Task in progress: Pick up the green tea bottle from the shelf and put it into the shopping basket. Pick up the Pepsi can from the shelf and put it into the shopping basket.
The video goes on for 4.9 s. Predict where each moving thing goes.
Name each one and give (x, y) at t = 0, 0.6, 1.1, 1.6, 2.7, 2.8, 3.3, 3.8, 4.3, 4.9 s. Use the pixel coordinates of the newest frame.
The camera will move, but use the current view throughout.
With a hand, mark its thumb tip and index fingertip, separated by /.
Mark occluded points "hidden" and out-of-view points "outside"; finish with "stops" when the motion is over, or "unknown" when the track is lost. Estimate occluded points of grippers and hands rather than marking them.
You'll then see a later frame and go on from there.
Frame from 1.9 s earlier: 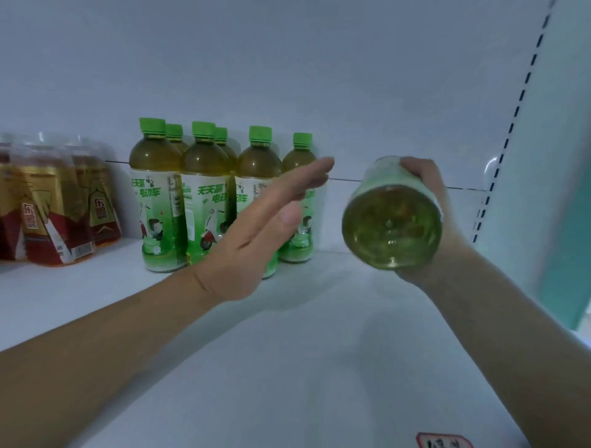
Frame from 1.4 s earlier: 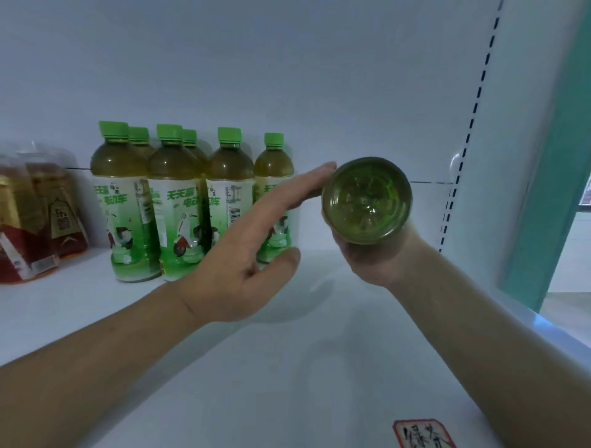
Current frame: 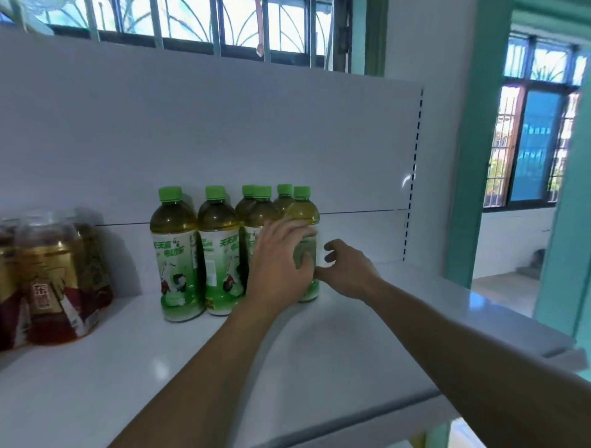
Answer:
left hand: (306, 251)/(314, 230) (513, 410)/(530, 393) outside outside outside outside outside outside outside outside
right hand: (306, 265)/(324, 244) (432, 327)/(439, 333) outside outside outside outside outside outside outside outside

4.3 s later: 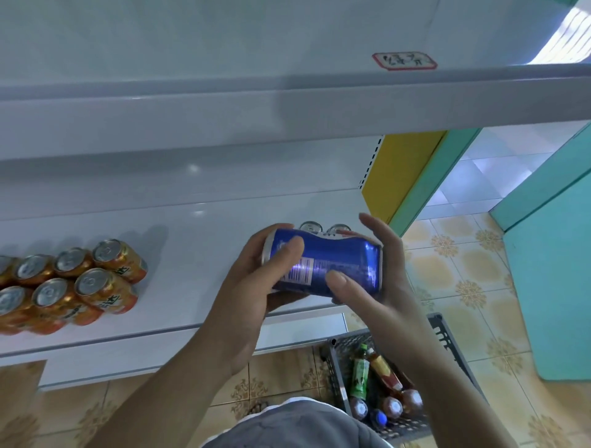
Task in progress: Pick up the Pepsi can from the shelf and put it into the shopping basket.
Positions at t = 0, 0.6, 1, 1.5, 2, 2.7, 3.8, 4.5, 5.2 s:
blue Pepsi can: (322, 263) (323, 266) (326, 264) (323, 277) (362, 302) outside (377, 385) stops
left hand: (309, 250)/(301, 228) (304, 270)/(295, 231) (301, 276)/(295, 238) (288, 259)/(307, 261) (333, 285)/(361, 285) outside (391, 405)/(389, 406) (415, 438)/(406, 433) (365, 423)/(345, 400)
right hand: (330, 276)/(354, 221) (340, 260)/(348, 235) (336, 253)/(349, 236) (337, 280)/(345, 241) (339, 338)/(378, 270) outside/(400, 439) (377, 392)/(382, 375) (407, 405)/(405, 398) (373, 340)/(375, 312)

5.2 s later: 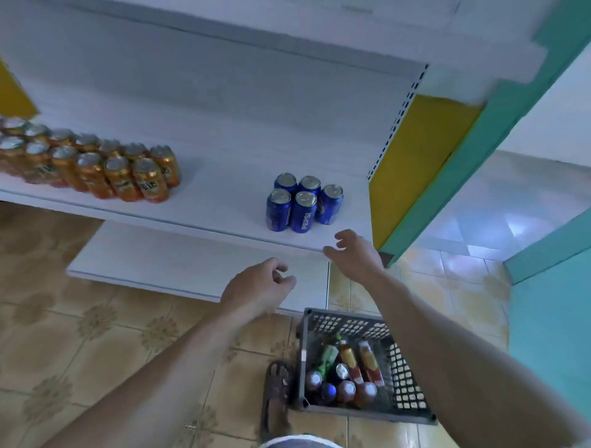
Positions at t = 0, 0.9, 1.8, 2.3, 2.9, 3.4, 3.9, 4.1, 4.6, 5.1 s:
blue Pepsi can: (303, 212) (306, 210) (282, 153) (291, 163) (272, 143) (265, 147) (271, 150) (270, 148) (267, 146) (257, 143)
left hand: (295, 272)/(288, 266) (282, 216)/(279, 213) (271, 171)/(260, 124) (265, 159)/(262, 114) (253, 125)/(247, 108) (235, 120)/(251, 123) (244, 126)/(256, 122) (239, 116)/(261, 129) (244, 130)/(253, 125) (256, 139)/(277, 156)
right hand: (325, 246)/(336, 235) (294, 207)/(313, 200) (257, 132)/(293, 114) (288, 149)/(258, 153) (277, 133)/(294, 131) (253, 148)/(281, 118) (270, 138)/(290, 132) (263, 140)/(292, 118) (264, 130)/(289, 130) (228, 143)/(262, 109)

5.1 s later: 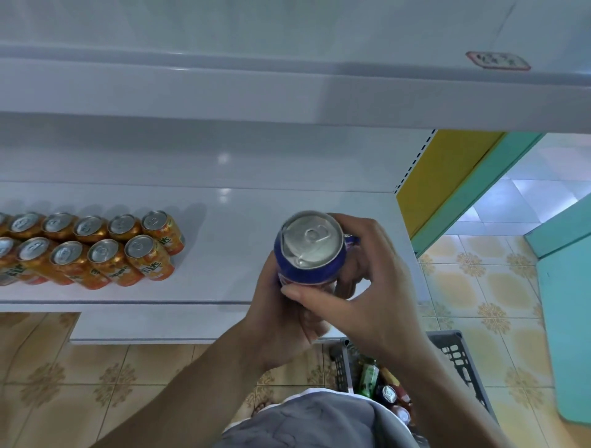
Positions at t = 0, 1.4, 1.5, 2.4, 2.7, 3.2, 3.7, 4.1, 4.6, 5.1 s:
blue Pepsi can: (310, 251) (399, 427) outside (453, 403) (431, 415) stops
blue Pepsi can: (346, 223) (346, 223) (346, 223) (346, 223) (346, 223) (346, 223) (346, 223) (346, 223) (352, 244) (368, 262)
left hand: (304, 240)/(340, 262) outside/(366, 400) outside/(381, 419) (456, 408)/(447, 405) (438, 418)/(436, 415) (452, 428)/(444, 421) outside/(445, 444) (411, 379)/(385, 351) (366, 299)/(351, 284) (384, 325)/(361, 265)
right hand: (286, 289)/(321, 218) (417, 403)/(398, 410) (440, 432)/(423, 433) (450, 407)/(457, 395) (434, 418)/(431, 404) (447, 409)/(451, 402) (442, 391)/(444, 359) (403, 287)/(419, 257) (359, 250)/(373, 231) (374, 292)/(403, 246)

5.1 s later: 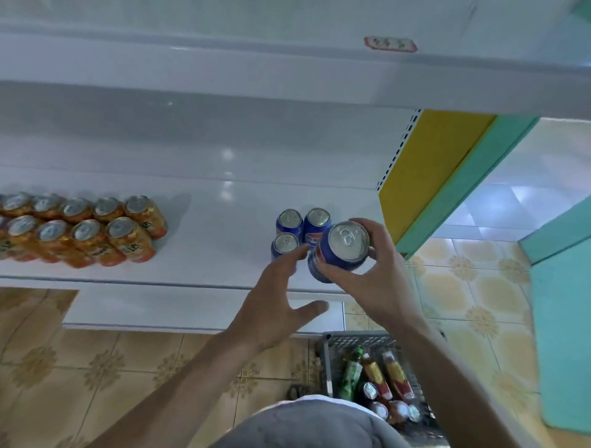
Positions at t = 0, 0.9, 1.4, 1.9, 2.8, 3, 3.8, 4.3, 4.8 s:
blue Pepsi can: (339, 251) (267, 250) (261, 266) (242, 241) (243, 248) (245, 244) (240, 252) (282, 266) (279, 321)
left hand: (329, 301)/(311, 244) (221, 294)/(196, 195) (277, 316)/(244, 195) (220, 237)/(207, 190) (212, 222)/(223, 198) (223, 241)/(216, 190) (225, 243)/(265, 239) (274, 297)/(256, 240) (253, 312)/(255, 306)
right hand: (317, 267)/(347, 225) (284, 228)/(284, 210) unknown

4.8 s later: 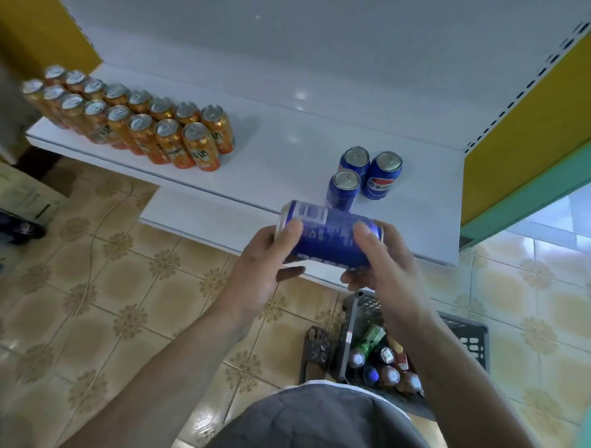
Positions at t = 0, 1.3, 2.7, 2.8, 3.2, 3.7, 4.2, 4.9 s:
blue Pepsi can: (330, 236) (499, 416) (463, 409) (460, 408) (460, 408) hidden hidden hidden
blue Pepsi can: (343, 190) (343, 190) (343, 190) (343, 190) (343, 190) (342, 197) (336, 184) (318, 166)
left hand: (307, 217)/(307, 222) (484, 423)/(472, 412) (433, 411)/(424, 397) (420, 418)/(407, 398) (366, 400)/(350, 364) (334, 235)/(321, 224) (319, 212)/(306, 171) (316, 193)/(311, 126)
right hand: (359, 226)/(349, 224) (498, 407)/(501, 426) (453, 384)/(457, 386) (455, 384)/(454, 379) (399, 331)/(407, 307) (337, 204)/(359, 194) (315, 186)/(340, 167) (263, 163)/(307, 104)

